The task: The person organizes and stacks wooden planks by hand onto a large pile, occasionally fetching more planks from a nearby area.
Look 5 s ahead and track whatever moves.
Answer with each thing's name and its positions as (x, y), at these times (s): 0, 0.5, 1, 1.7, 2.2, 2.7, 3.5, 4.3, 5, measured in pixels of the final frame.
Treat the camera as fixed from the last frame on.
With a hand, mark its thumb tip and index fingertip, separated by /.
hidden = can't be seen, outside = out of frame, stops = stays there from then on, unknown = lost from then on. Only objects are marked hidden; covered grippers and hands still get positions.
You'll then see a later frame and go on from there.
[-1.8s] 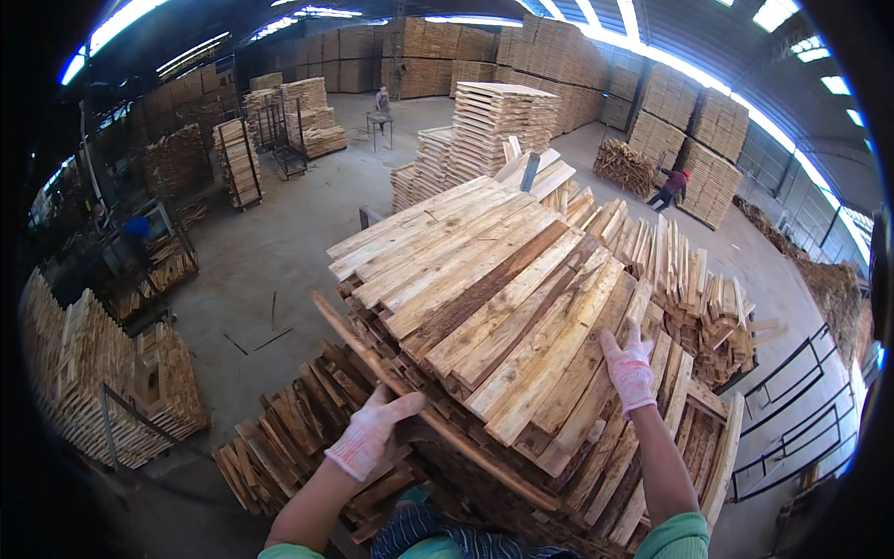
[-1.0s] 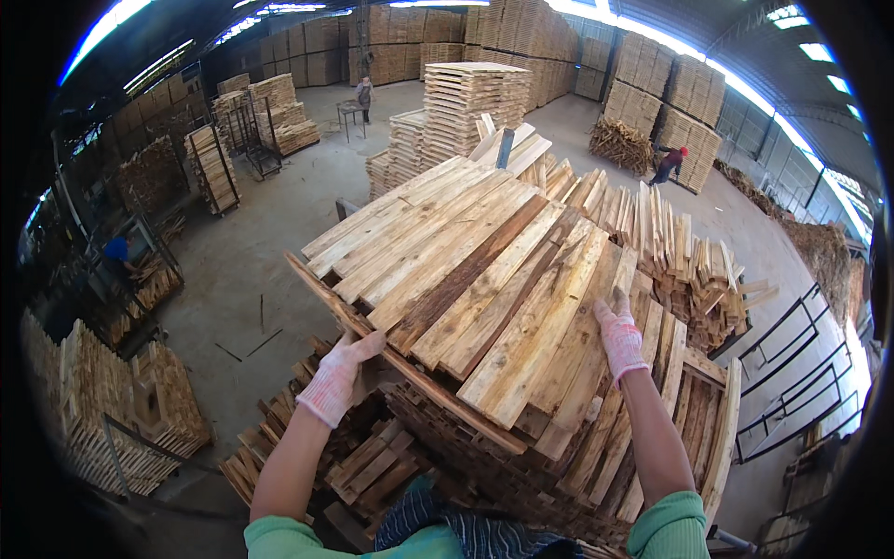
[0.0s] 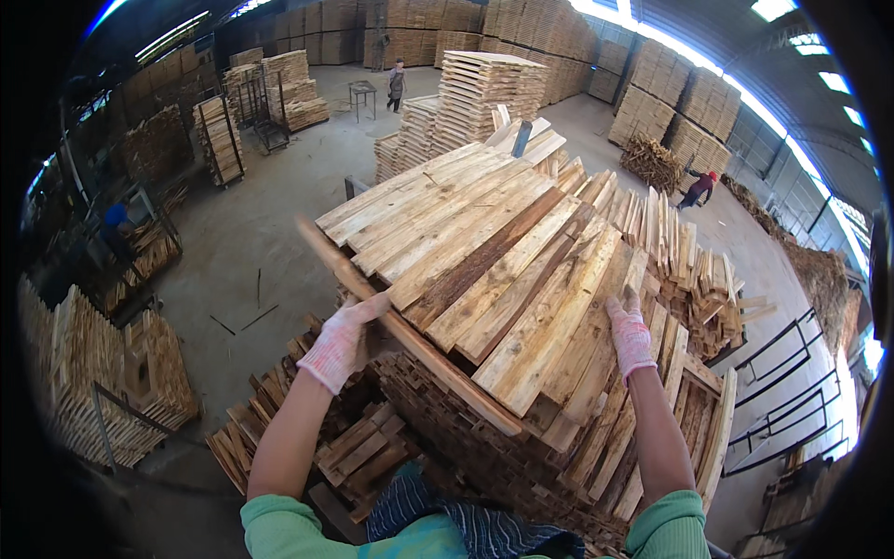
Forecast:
tan wooden plank: (402, 331) (379, 381) (425, 375) (357, 343) (369, 323) (393, 358) (331, 302) (709, 453) (673, 436)
long pale wooden plank: (718, 436) (718, 436) (718, 436) (718, 436) (718, 436) (718, 436) (718, 436) (705, 492) (713, 482)
left hand: (382, 294)/(388, 293) (365, 346)/(364, 339) (422, 340)/(410, 334) (339, 307)/(339, 305) (361, 300)/(364, 300) (336, 293)/(354, 285) (307, 232)/(321, 235) (709, 434)/(710, 396) (678, 402)/(673, 370)
right hand: (609, 298)/(628, 287) (614, 295)/(631, 283) (613, 294)/(630, 283) (616, 299)/(633, 287) (617, 300)/(632, 288) (587, 299)/(604, 289) (644, 323)/(659, 297) (694, 459)/(719, 433) (697, 445)/(723, 416)

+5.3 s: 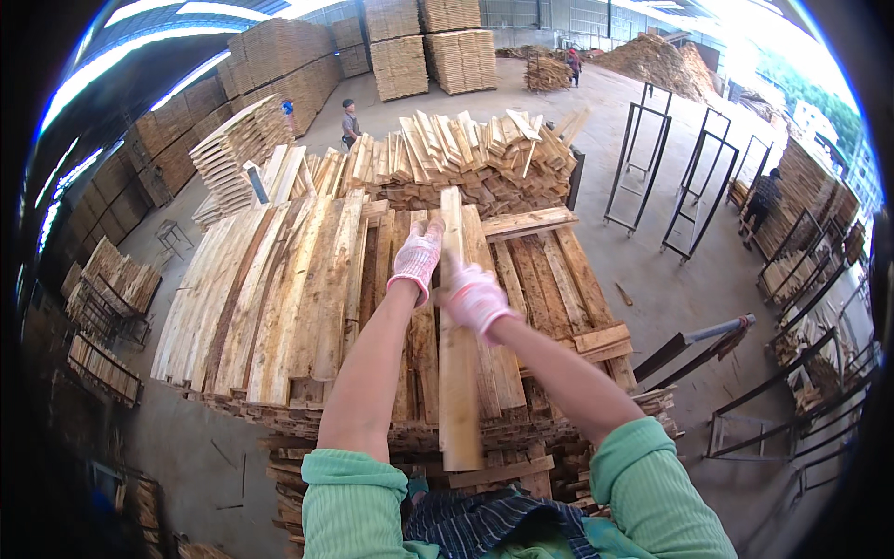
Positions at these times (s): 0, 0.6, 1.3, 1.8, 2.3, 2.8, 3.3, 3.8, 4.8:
long pale wooden plank: (457, 328) (445, 334) (438, 328) (443, 292) stops
left hand: (440, 223)/(424, 225) (449, 271)/(434, 243) (445, 275)/(421, 244) (432, 261)/(417, 229) (411, 252)/(403, 226) (396, 248)/(388, 222) (426, 249)/(414, 219) (640, 464)/(641, 455) (606, 467)/(599, 448)
right hand: (439, 290)/(457, 251) (598, 367)/(587, 323) (593, 370)/(587, 339) (611, 373)/(637, 336) outside (597, 495)/(597, 495) (602, 463)/(597, 465) (631, 487)/(625, 490) (614, 467)/(605, 484)

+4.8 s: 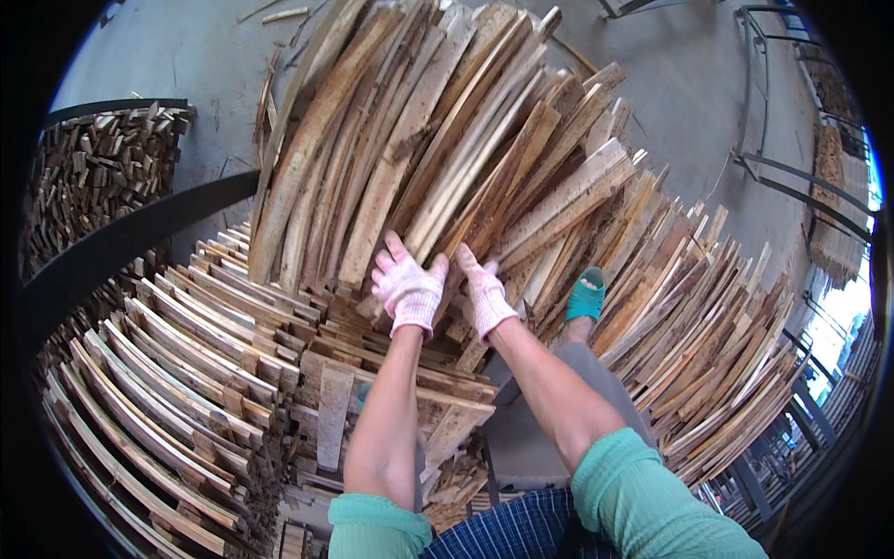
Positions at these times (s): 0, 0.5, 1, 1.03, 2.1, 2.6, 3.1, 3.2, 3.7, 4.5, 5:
bundle of brown wooden planks: (475, 189) (478, 206) (619, 343) (637, 367) hidden hidden hidden hidden hidden hidden hidden
left hand: (444, 259)/(387, 236) (445, 283)/(407, 261) (624, 393)/(555, 360) (628, 415)/(558, 378) unknown
right hand: (461, 244)/(488, 257) (482, 262)/(486, 268) (625, 342)/(591, 322) (633, 363)/(601, 339) unknown

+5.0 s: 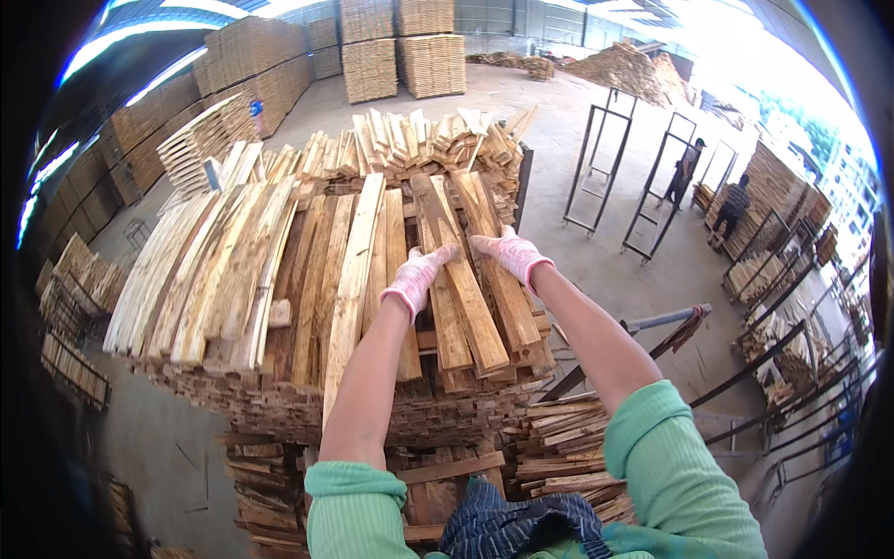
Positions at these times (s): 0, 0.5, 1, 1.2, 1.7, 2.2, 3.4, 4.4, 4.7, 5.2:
bundle of brown wooden planks: (472, 273) (456, 273) (445, 277) (463, 273) (453, 275) (450, 279) (458, 286) (457, 287) (452, 287) (439, 284)
left hand: (461, 245)/(425, 249) (472, 251)/(418, 233) (451, 263)/(411, 226) (465, 265)/(444, 230) (398, 244)/(384, 222) (389, 274)/(384, 254) (431, 263)/(403, 256) (440, 278)/(429, 243) (441, 273)/(425, 242) (418, 271)/(400, 245)
right hand: (472, 243)/(507, 224) (470, 234)/(463, 252) (461, 243)/(478, 235) (474, 239)/(486, 228) (469, 250)/(497, 225) (460, 254)/(482, 224) (471, 261)/(491, 224) (464, 263)/(493, 227) (463, 264)/(492, 228) (449, 260)/(461, 225)

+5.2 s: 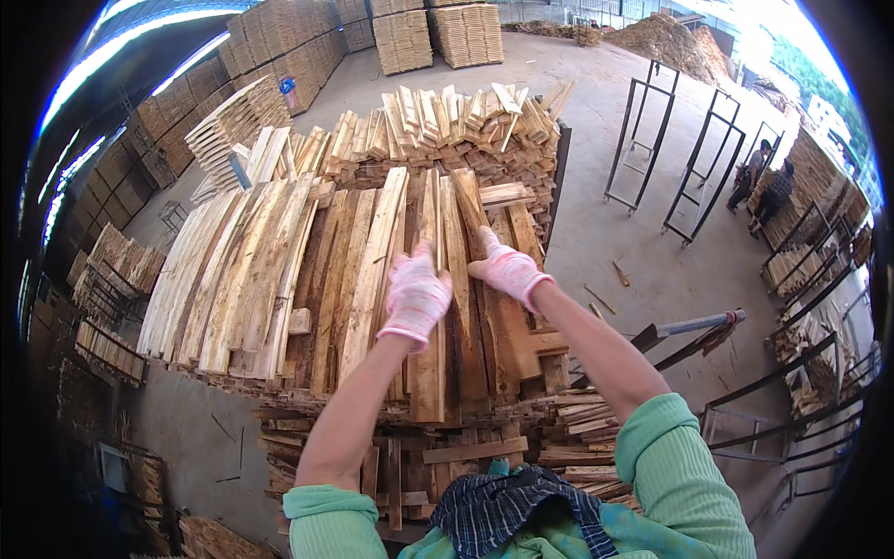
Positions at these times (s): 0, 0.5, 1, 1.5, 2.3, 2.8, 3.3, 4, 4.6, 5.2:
bundle of brown wooden planks: (464, 286) (469, 279) (484, 270) (472, 279) (470, 267) (468, 277) stops
left hand: (441, 277)/(422, 249) (459, 237)/(449, 236) (549, 401)/(536, 356) (539, 377)/(530, 354) (545, 353)/(537, 328) (548, 374)/(535, 335) (547, 376)/(534, 333) (543, 383)/(530, 338) stops
right hand: (473, 265)/(488, 224) (479, 243)/(475, 221) (534, 236)/(528, 212) (497, 258)/(505, 232) (532, 249)/(531, 227) (527, 445)/(516, 450) (486, 446)/(480, 451) (485, 449)/(479, 453) (489, 452)/(485, 455) (491, 454)/(488, 456)

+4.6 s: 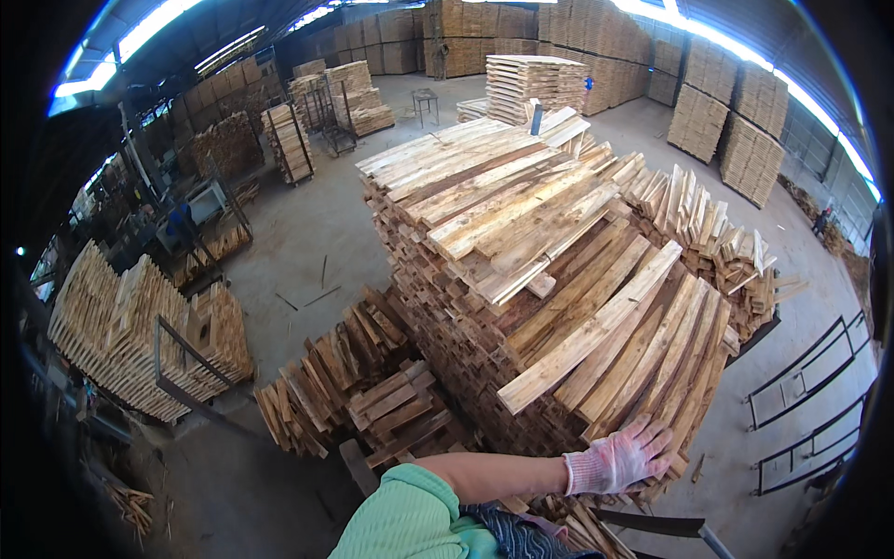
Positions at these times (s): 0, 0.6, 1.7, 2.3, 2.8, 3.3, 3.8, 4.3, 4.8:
left hand: (638, 488)/(672, 450) (637, 487)/(673, 448) (636, 486)/(668, 452) (622, 479)/(660, 446) (614, 474)/(659, 443) (612, 477)/(659, 450) (608, 558)/(646, 552) outside/(599, 558) outside
right hand: (535, 496)/(528, 494) (534, 499)/(527, 497) (523, 509)/(520, 508) (481, 514)/(478, 507) (480, 511)/(479, 501) (468, 520)/(468, 508) (469, 523)/(467, 517) (522, 538)/(516, 534) outside

